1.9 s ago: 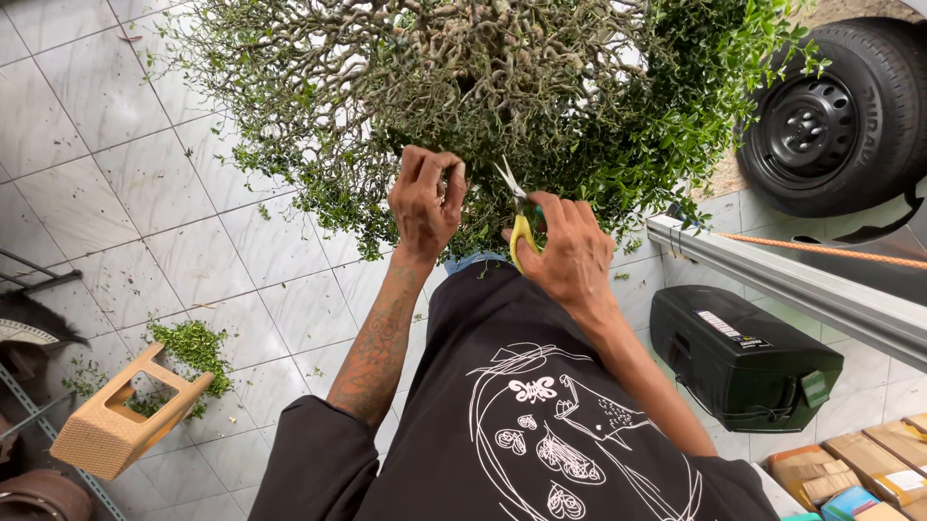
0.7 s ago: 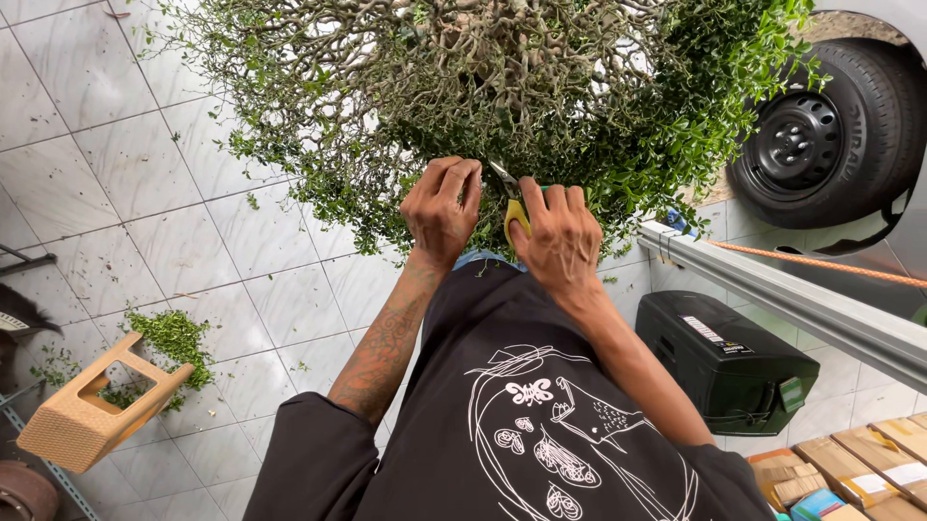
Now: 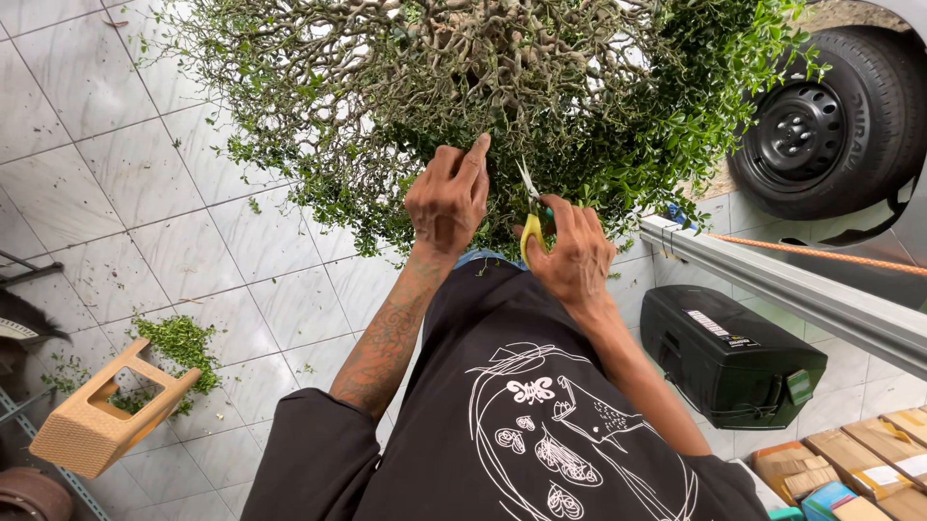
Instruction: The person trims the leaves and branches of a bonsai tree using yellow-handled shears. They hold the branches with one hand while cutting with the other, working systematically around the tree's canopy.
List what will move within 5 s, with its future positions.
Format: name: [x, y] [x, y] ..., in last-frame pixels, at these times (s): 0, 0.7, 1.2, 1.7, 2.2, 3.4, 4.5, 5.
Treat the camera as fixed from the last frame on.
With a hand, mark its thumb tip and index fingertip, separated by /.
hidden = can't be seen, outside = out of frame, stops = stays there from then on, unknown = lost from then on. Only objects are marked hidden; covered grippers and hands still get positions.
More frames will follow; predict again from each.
yellow and green handled shears: [533, 213] [533, 215] [515, 229] [507, 223] [514, 225] [513, 230] [522, 232] [525, 229]
left hand: [480, 158]/[484, 142] [485, 163]/[480, 174] [481, 161]/[476, 152] [459, 163]/[467, 165] [480, 166]/[472, 153] [460, 166]/[470, 170] [465, 160]/[466, 151] [476, 158]/[477, 161]
right hand: [519, 228]/[543, 198] [522, 231]/[542, 201] [498, 240]/[514, 208] [500, 230]/[493, 217] [508, 234]/[500, 221] [509, 235]/[499, 232] [519, 237]/[505, 230] [523, 233]/[510, 227]

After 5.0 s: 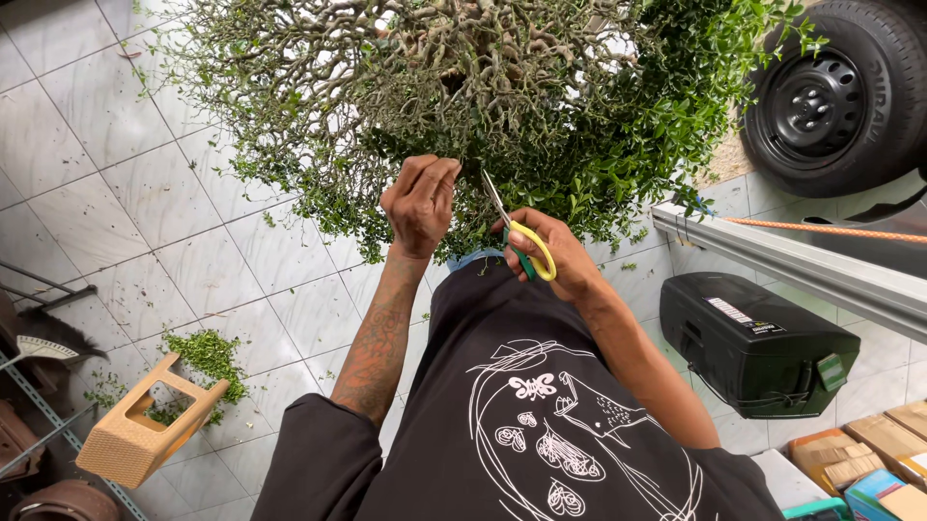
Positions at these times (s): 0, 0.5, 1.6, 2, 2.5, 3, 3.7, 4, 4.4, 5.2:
yellow and green handled shears: [513, 227] [497, 218] [477, 205] [475, 204] [480, 208] [480, 210] [498, 216] stops
left hand: [457, 161]/[459, 163] [443, 159]/[439, 143] [432, 159]/[435, 162] [434, 160]/[437, 163] [428, 154]/[431, 155] [428, 155]/[433, 154] [446, 158]/[439, 142] [429, 155]/[423, 149] [436, 160]/[434, 158] [428, 167]/[418, 162]
right hand: [510, 232]/[498, 226] [484, 233]/[488, 213] [474, 224]/[475, 195] [459, 217]/[475, 195] [480, 229]/[485, 200] [477, 228]/[478, 202] [482, 227]/[500, 204] [484, 230]/[499, 210] stops

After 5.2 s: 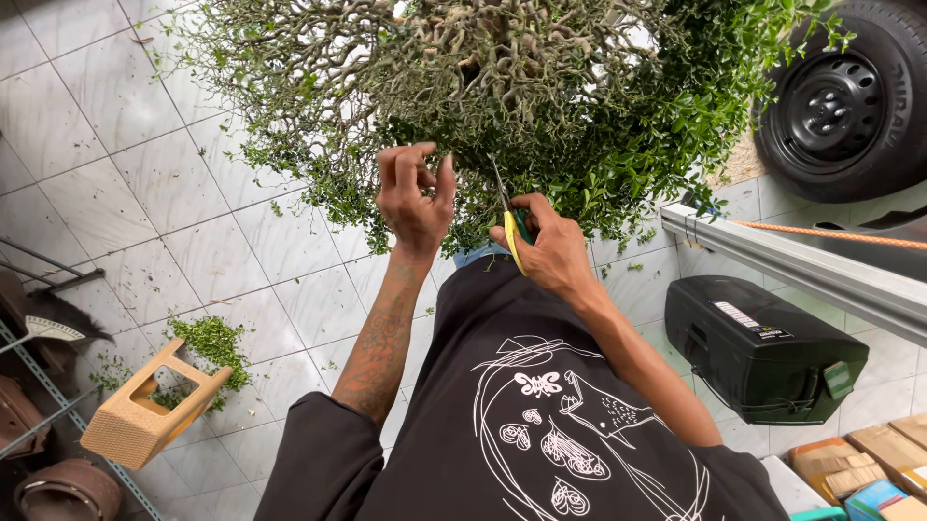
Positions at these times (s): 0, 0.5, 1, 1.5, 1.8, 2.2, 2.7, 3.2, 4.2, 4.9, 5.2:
yellow and green handled shears: [510, 216] [506, 194] [486, 176] [484, 172] [488, 174] [478, 171] [490, 162] [490, 196] [478, 175] [479, 175] [488, 192]
left hand: [443, 156]/[433, 151] [441, 134]/[431, 121] [440, 141]/[419, 119] [438, 142]/[419, 119] [437, 142]/[419, 117] [438, 144]/[419, 120] [437, 143]/[420, 118] [431, 138]/[432, 131] [429, 144]/[426, 138] [423, 142]/[419, 137] [429, 140]/[422, 130]
right hand: [495, 227]/[510, 204] [508, 210]/[511, 174] [489, 183]/[489, 146] [490, 185]/[489, 146] [496, 188]/[492, 150] [483, 181]/[478, 144] [499, 178]/[488, 150] [481, 211]/[485, 185] [491, 153]/[456, 174] [489, 160]/[458, 176] [496, 180]/[468, 189]

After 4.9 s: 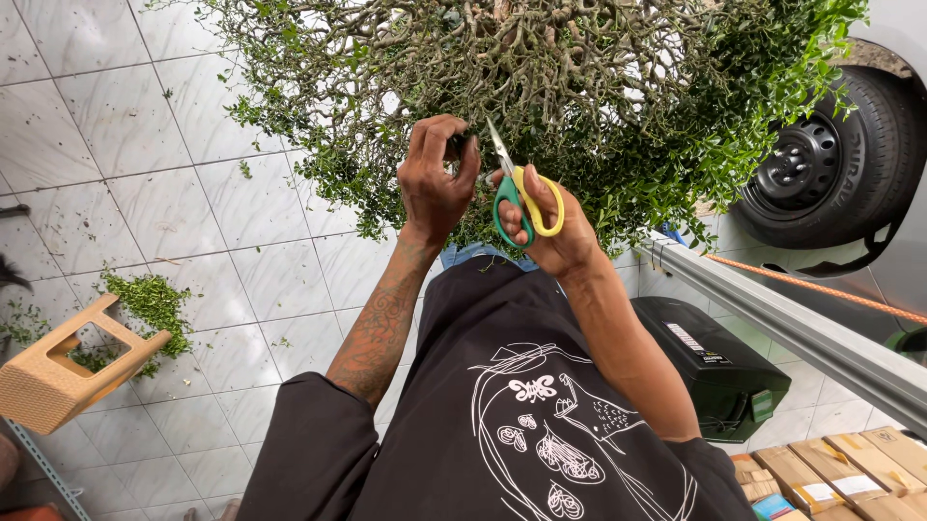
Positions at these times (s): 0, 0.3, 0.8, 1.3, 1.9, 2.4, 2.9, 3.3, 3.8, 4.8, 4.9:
yellow and green handled shears: [516, 179] [520, 197] [522, 198] [529, 205] [522, 207] [521, 207] [516, 205] [511, 194] [499, 195] [522, 217] [523, 218]
right hand: [531, 166]/[491, 176] [532, 187]/[497, 191] [536, 190]/[505, 188] [542, 195]/[508, 197] [530, 203]/[501, 204] [528, 203]/[501, 205] [523, 203]/[496, 203] [517, 190]/[491, 193] [493, 210]/[487, 198] [524, 221]/[505, 213] [523, 222]/[504, 214]

